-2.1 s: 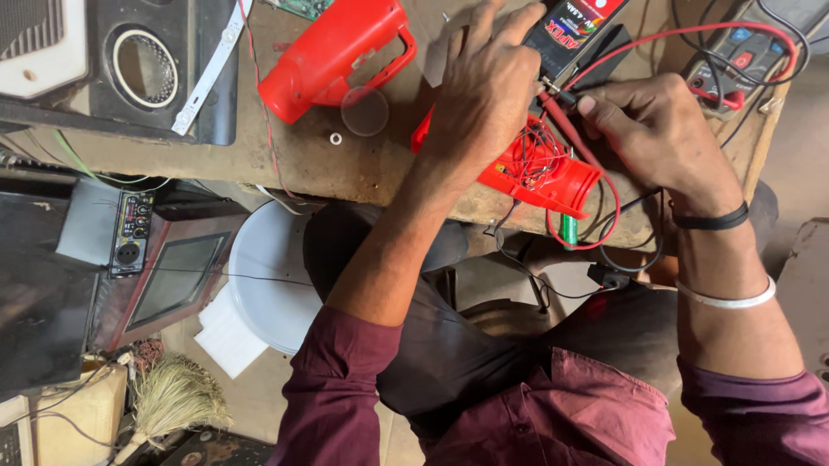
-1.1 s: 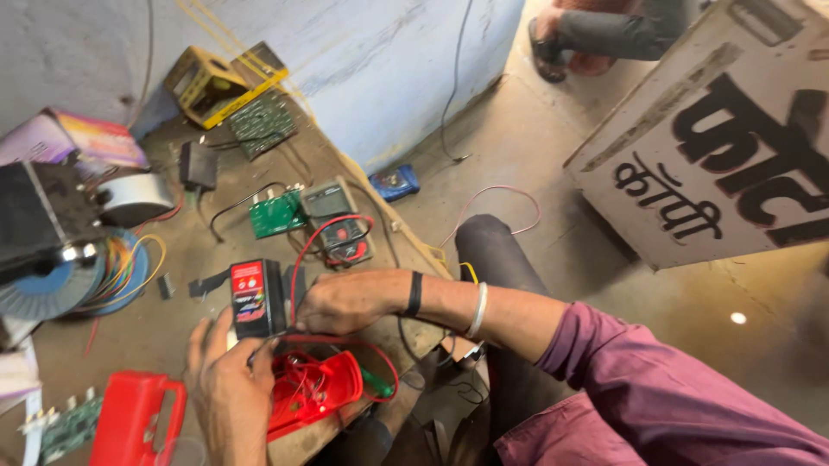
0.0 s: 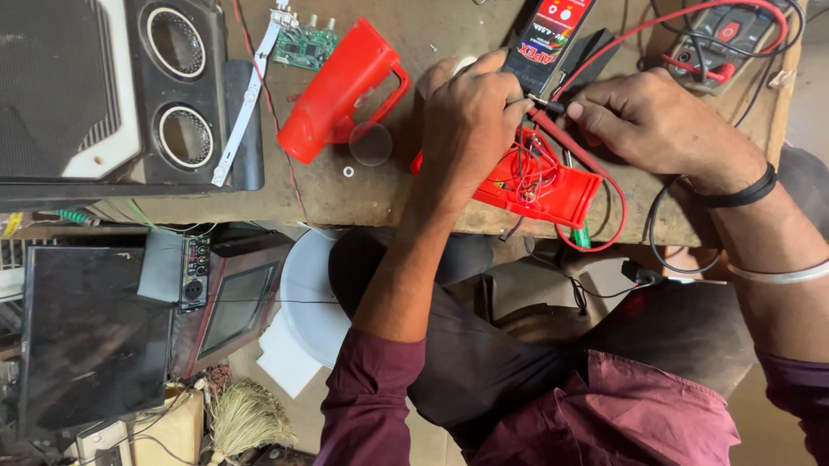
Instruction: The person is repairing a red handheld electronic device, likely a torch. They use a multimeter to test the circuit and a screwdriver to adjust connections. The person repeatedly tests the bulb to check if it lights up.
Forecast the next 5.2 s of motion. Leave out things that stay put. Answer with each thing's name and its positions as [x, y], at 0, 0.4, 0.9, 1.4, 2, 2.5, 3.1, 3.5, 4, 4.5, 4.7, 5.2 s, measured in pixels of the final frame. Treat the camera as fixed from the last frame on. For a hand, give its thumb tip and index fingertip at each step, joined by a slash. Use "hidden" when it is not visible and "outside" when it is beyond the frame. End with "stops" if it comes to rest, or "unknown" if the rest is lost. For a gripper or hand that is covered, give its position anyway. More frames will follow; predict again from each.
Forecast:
silver cone reflector with bulb: [462, 67] [462, 67] [475, 90] [490, 121] [507, 120] [489, 114] [474, 105] [489, 95] [503, 102] [525, 110] [525, 113] [519, 109]
green-handled screwdriver: [579, 230] [579, 230] [579, 230] [579, 230] [579, 230] [579, 230] [579, 230] [579, 230] [579, 230] [638, 159] [604, 180] [591, 184]
black multimeter probe: [562, 110] [623, 128] [651, 126] [644, 124] [647, 124] [655, 123] stops
left hand: [529, 102]/[513, 103] [528, 107]/[509, 99] [502, 105]/[465, 64] [497, 143]/[495, 120] [515, 139]/[500, 55] [504, 127]/[472, 49] [502, 130]/[473, 92] [518, 115]/[492, 91] [509, 126]/[482, 75] [513, 130]/[503, 97] [514, 130]/[508, 83] [506, 126]/[498, 84]
right hand: [574, 115]/[577, 121] [604, 129]/[616, 111] [647, 135]/[657, 112] [648, 133]/[652, 109] [650, 133]/[654, 109] [608, 213]/[626, 205] [685, 264]/[680, 269] [615, 251]/[624, 236] [573, 242]/[624, 186] [635, 176]/[663, 166] [617, 195]/[627, 181] [608, 198]/[617, 178]

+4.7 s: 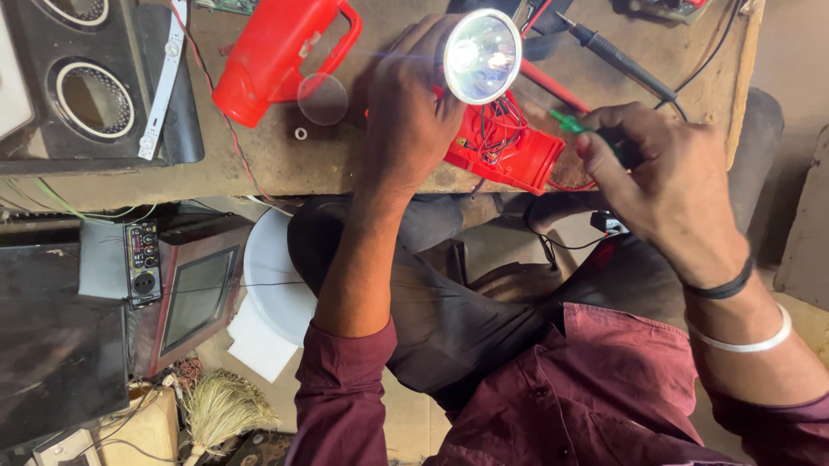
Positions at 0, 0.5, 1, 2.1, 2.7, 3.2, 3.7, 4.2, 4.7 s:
silver cone reflector with bulb: [482, 56] [477, 52] [480, 53] [501, 60] [579, 107] [596, 122] [581, 126] [566, 112] [556, 114]
green-handled screwdriver: [570, 123] [558, 128] [558, 122] [570, 104] [613, 124] [626, 125] [612, 120] stops
left hand: [472, 77]/[460, 20] [463, 73]/[450, 24] [461, 78]/[452, 43] [490, 89]/[467, 51] [556, 116]/[551, 85] [554, 107]/[562, 98] [563, 121]/[578, 101] [544, 116]/[572, 88] [551, 110]/[571, 95]
right hand: [584, 138]/[594, 123] [576, 143]/[584, 121] [576, 137]/[584, 119] [584, 110]/[584, 91] [577, 124]/[619, 99] [584, 123]/[637, 75] [741, 209]/[747, 207] [610, 194]/[586, 202] [603, 208]/[584, 206]

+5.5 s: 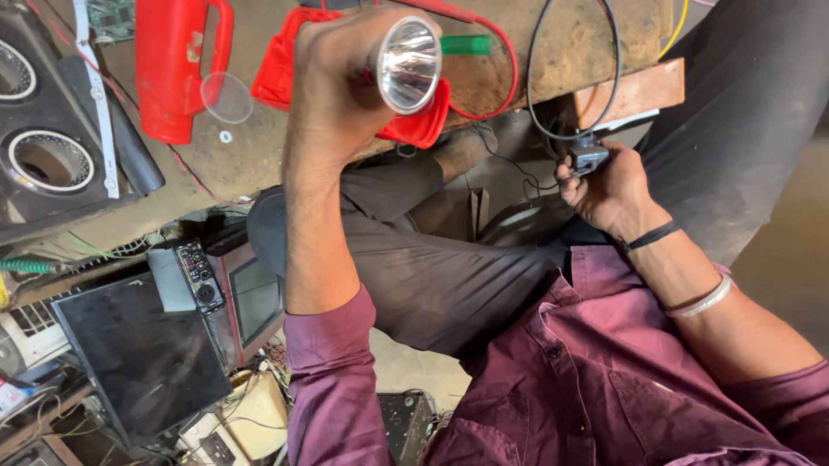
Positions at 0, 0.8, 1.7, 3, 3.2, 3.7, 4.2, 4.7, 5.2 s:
silver cone reflector with bulb: [407, 65] [397, 65] [398, 78] [425, 83] [439, 70] [363, 73] [233, 73] [241, 66] [223, 60]
green-handled screwdriver: [460, 45] [460, 45] [460, 45] [459, 77] [469, 58] [472, 64] [465, 56] [461, 63] [462, 67]
left hand: [427, 63]/[428, 37] [419, 68]/[428, 42] [421, 83]/[442, 39] [420, 91]/[420, 48] [427, 79]/[420, 41] [373, 115]/[333, 59] [265, 82]/[177, 53] [275, 84]/[235, 89] [264, 107]/[228, 97]
right hand: [595, 137]/[569, 143] [616, 123]/[582, 138] [624, 120]/[596, 139] [456, 109]/[457, 33] [440, 73]/[448, 23] [463, 68]/[475, 40] [461, 62]/[473, 35] [455, 67]/[469, 40] [455, 72]/[464, 44]

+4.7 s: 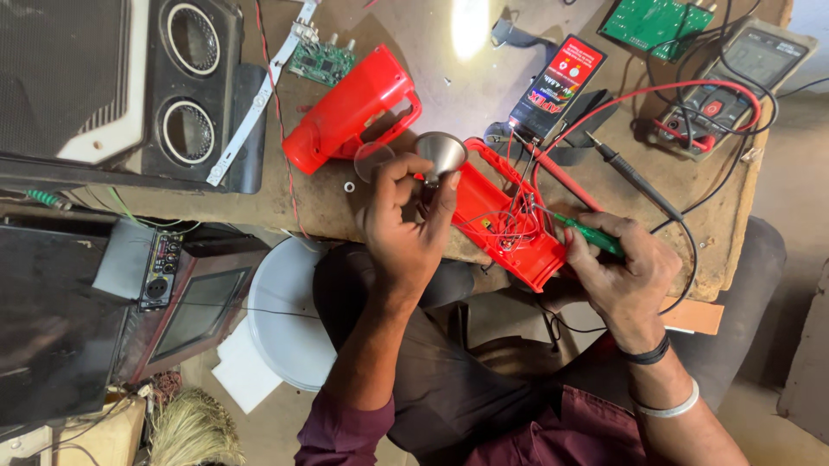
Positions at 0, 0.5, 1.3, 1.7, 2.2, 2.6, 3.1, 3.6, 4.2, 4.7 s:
silver cone reflector with bulb: [439, 154] [446, 151] [403, 159] [409, 165] [445, 188] [449, 193] [453, 194] [454, 187] [446, 165] [450, 163]
green-handled screwdriver: [583, 232] [583, 234] [582, 241] [578, 247] [575, 248] [574, 248] [586, 245] [610, 249] [626, 238] [637, 234]
left hand: [454, 178]/[423, 165] [450, 194]/[432, 176] [416, 191]/[398, 174] [416, 205]/[394, 179] [440, 228]/[438, 216] [444, 228]/[440, 222] [447, 226]/[444, 220] [451, 222]/[446, 215] [454, 203]/[437, 186] [457, 195]/[441, 185]
right hand: [570, 229]/[591, 219] [569, 232]/[588, 220] [567, 239]/[587, 228] [563, 249]/[582, 234] [557, 251]/[575, 235] [557, 252]/[575, 236] [570, 248]/[581, 234] [598, 244]/[607, 235] [615, 232]/[629, 228] [625, 225]/[635, 234]

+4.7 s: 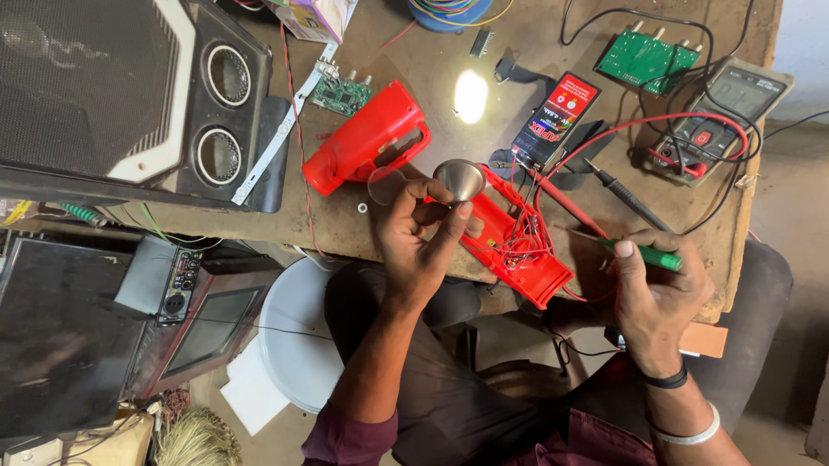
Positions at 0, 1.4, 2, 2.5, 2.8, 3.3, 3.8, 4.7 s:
silver cone reflector with bulb: [459, 180] [494, 197] [488, 205] [480, 168] [507, 177] [506, 180] [498, 171] [503, 173]
green-handled screwdriver: [635, 250] [547, 211] stops
left hand: [465, 209]/[450, 199] [468, 204]/[470, 181] [471, 206]/[472, 188] [478, 204]/[478, 191] [488, 207]/[489, 202] [492, 210]/[483, 206] [490, 204]/[481, 203] [493, 203]/[485, 198]
right hand: [623, 240]/[633, 250] [536, 238]/[525, 225] [537, 231]/[529, 220] [536, 230]/[527, 213] [536, 229]/[527, 209] [536, 230]/[527, 210] [537, 230]/[532, 210] [533, 231]/[534, 196]

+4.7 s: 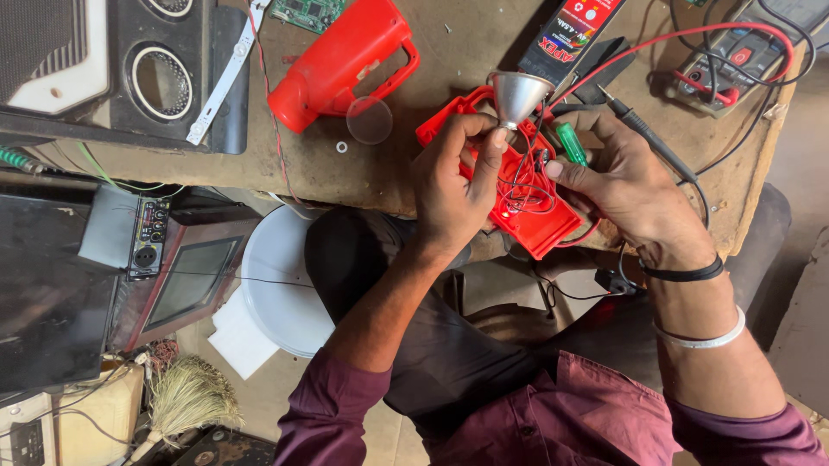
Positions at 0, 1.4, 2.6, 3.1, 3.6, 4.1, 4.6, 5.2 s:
silver cone reflector with bulb: [518, 96] [518, 94] [517, 93] [508, 92] [508, 91] [509, 93] [506, 93] [501, 93]
green-handled screwdriver: [567, 138] [563, 137] [570, 133] [660, 167] [599, 193] [596, 201] [593, 176] [586, 183]
right hand: [548, 168]/[550, 126] [549, 167]/[555, 118] [552, 161]/[559, 119] [642, 163]/[638, 165] [599, 188]/[600, 174] [587, 191]/[592, 182] [585, 175]/[585, 161] [529, 268]/[636, 172]

